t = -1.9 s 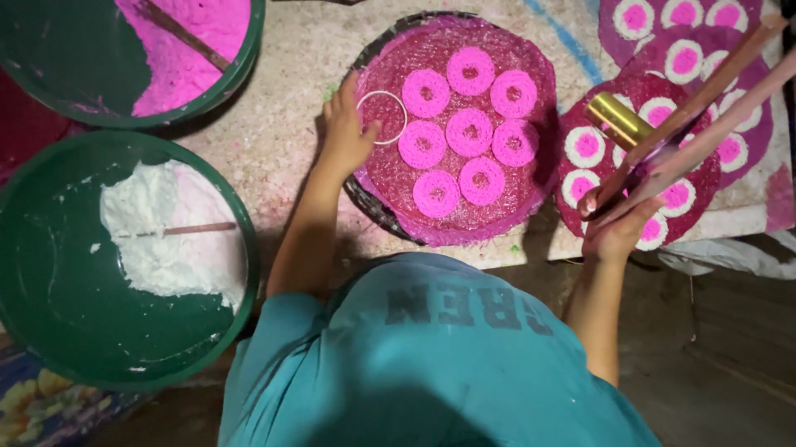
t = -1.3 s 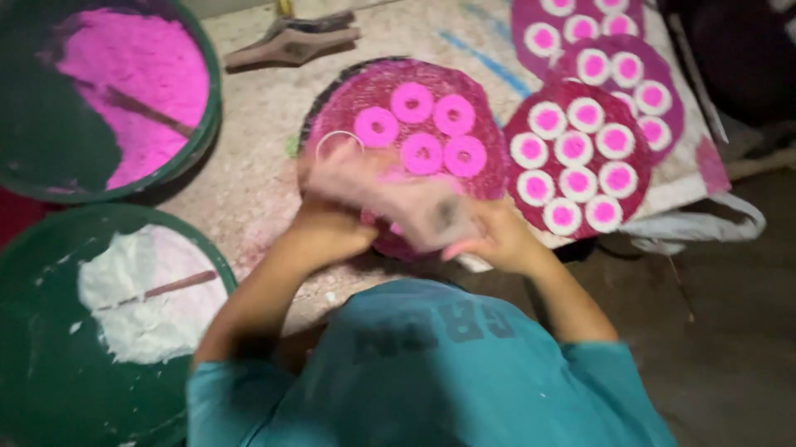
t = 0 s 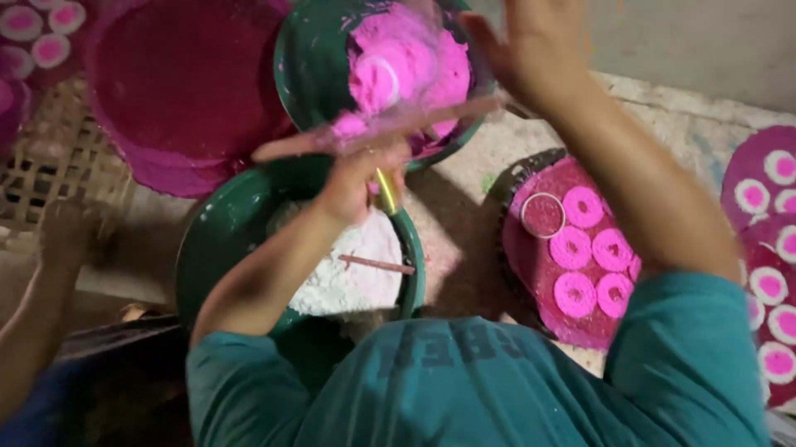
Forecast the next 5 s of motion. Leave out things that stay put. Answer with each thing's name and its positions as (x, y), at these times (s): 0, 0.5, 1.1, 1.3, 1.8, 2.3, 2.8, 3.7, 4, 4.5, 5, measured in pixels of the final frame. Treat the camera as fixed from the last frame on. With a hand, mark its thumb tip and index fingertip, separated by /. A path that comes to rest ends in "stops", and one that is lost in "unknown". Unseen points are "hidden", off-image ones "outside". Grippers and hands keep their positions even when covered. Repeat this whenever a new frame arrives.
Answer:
wooden dough press with brass nozzle, pink-stained: (373, 134) (291, 78) (297, 79) (294, 79) (373, 118) (442, 168) (439, 161) (388, 88) (318, 58) (525, 225) (584, 308)
wooden spatula for pink dough: (411, 79) (393, 53) (369, 92) (363, 103) (485, 123) (503, 196) (502, 186) (443, 164) (468, 134) (431, 115) (431, 115)
left hand: (386, 158)/(400, 159) (316, 87)/(311, 71) (322, 81)/(302, 67) (320, 81)/(300, 65) (398, 130)/(371, 82) (447, 185)/(449, 158) (450, 171)/(453, 145) (387, 86)/(356, 39) (356, 87)/(346, 79) (517, 240)/(519, 212) (586, 340)/(605, 308)
right hand: (474, 46)/(475, 10) (413, 59)/(419, 55) (389, 81)/(390, 74) (383, 116)/(382, 114) (527, 138)/(506, 142) (548, 206)/(524, 183) (544, 206)/(531, 184) (467, 194)/(462, 161) (482, 128)/(467, 110) (660, 210)/(762, 150) (607, 343)/(612, 301)

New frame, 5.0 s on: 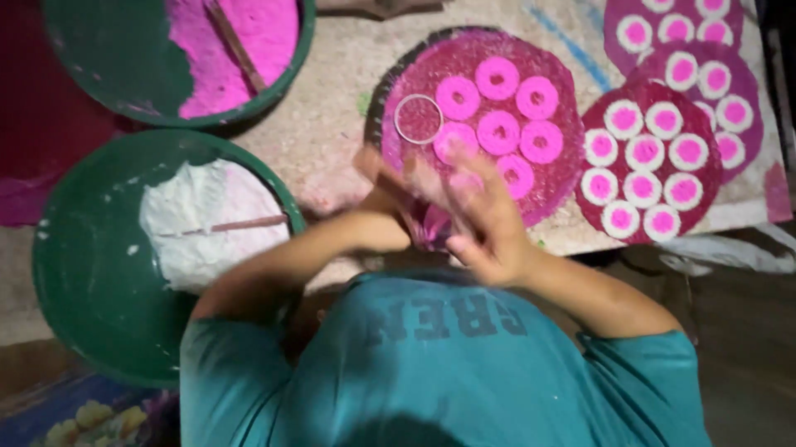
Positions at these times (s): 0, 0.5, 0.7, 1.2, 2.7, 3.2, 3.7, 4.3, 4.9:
wooden dough press with brass nozzle, pink-stained: (433, 214) (597, 166) (607, 156) (503, 187) (462, 165) (564, 86) (541, 20) outside (559, 48)
wooden dough press with brass nozzle, white-stained: (379, 6) (379, 6) (379, 6) (379, 6) (379, 6) (379, 6) (379, 6) (379, 6) outside
thin white ring mold: (418, 119) (418, 119) (418, 119) (418, 119) (418, 119) (435, 179) (392, 165) (347, 215) hidden
red mesh mat with pink dough rings: (488, 128) (469, 133) (481, 136) (494, 139) stops
round black tray with pink liner: (476, 129) (461, 136) (473, 142) stops
left hand: (447, 243)/(459, 205) (390, 82)/(381, 63) (382, 118)/(377, 92) (373, 128)/(426, 96) (352, 118)/(379, 123) (444, 178)/(420, 125) (415, 187)/(380, 145) (370, 221)/(326, 190) (396, 160)/(365, 130)
right hand: (458, 241)/(446, 198) (577, 245)/(574, 189) (593, 234)/(579, 184) (555, 189)/(515, 226) (496, 174)/(507, 198) (603, 109)/(565, 124) (588, 35)/(593, 39) (506, 6)/outside (446, 32)/(454, 14)

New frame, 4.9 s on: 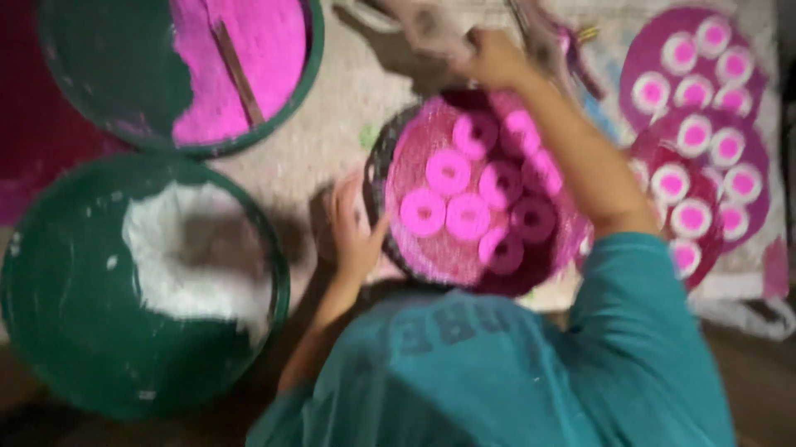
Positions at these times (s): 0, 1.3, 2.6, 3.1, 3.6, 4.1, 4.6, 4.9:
wooden dough press with brass nozzle, white-stained: (425, 25) (444, 181) (477, 195) (495, 193) (532, 183) outside outside outside
left hand: (387, 213)/(355, 181) (325, 116)/(354, 137) (384, 124)/(405, 143) (405, 141)/(444, 150) (450, 256)/(454, 201) outside outside outside/(14, 370)
right hand: (453, 75)/(463, 54) (487, 203)/(490, 223) (505, 219)/(513, 214) (526, 220)/(531, 234) (564, 219)/(550, 221) outside/(361, 422) outside/(170, 417) (14, 281)/outside

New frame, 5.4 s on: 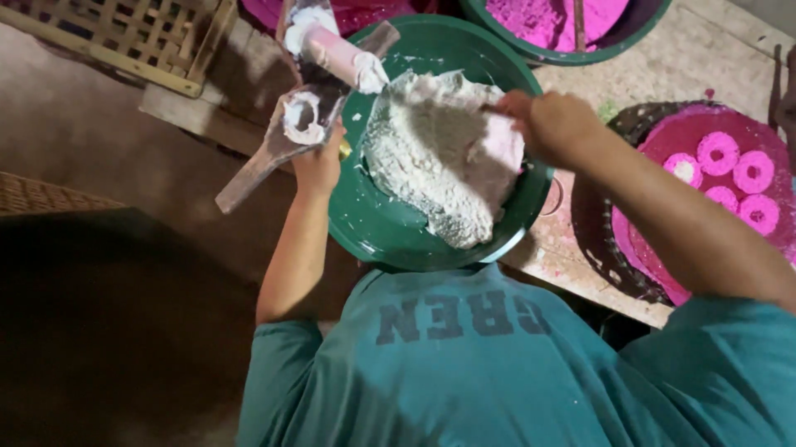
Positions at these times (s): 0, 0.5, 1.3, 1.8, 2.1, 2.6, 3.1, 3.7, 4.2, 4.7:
wooden dough press with brass nozzle, white-stained: (311, 106) (320, 102) (410, 122) (420, 131) (415, 146) (412, 141) (402, 120) (361, 91) (392, 75) (362, 22)
wooden spatula for white dough: (500, 110) (439, 113) (485, 140) (498, 152) (495, 150) (471, 141) (477, 111) (458, 83) (471, 93) (493, 150)
left hand: (337, 125)/(333, 116) (346, 120)/(326, 92) (426, 130)/(401, 77) (437, 163)/(430, 121) (440, 165)/(431, 107) (413, 151)/(414, 95) (396, 130)/(388, 71) (391, 92)/(370, 56) (412, 67)/(395, 11) (394, 61)/(393, 51)
right hand: (518, 130)/(504, 111) (448, 132)/(445, 118) (528, 154)/(504, 143) (554, 178)/(527, 161) (565, 156)/(538, 142) (523, 167)/(515, 152) (580, 141)/(555, 124) (521, 131)/(510, 94) (483, 121)/(478, 96) (499, 154)/(491, 122)

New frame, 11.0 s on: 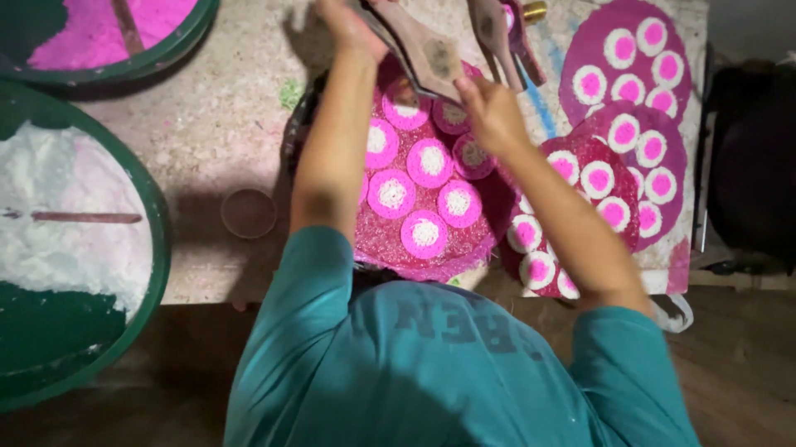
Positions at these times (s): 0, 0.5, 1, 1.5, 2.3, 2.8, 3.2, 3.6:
wooden dough press with brass nozzle, white-stained: (429, 60) (283, 88) (228, 102) (225, 111) stops
wooden spatula for white dough: (77, 217) (84, 201) (72, 194) stops
red mesh mat with pink dough rings: (419, 164) (419, 164) (419, 164) (420, 184) (434, 166) (439, 175) (489, 180) (643, 196)
right hand: (460, 79)/(464, 107) (311, 124)/(336, 71) (252, 130)/(236, 73) (514, 185)/(529, 175) (537, 205)/(549, 200) (546, 211)/(552, 214) (619, 227)/(626, 231) (765, 245)/(772, 250)

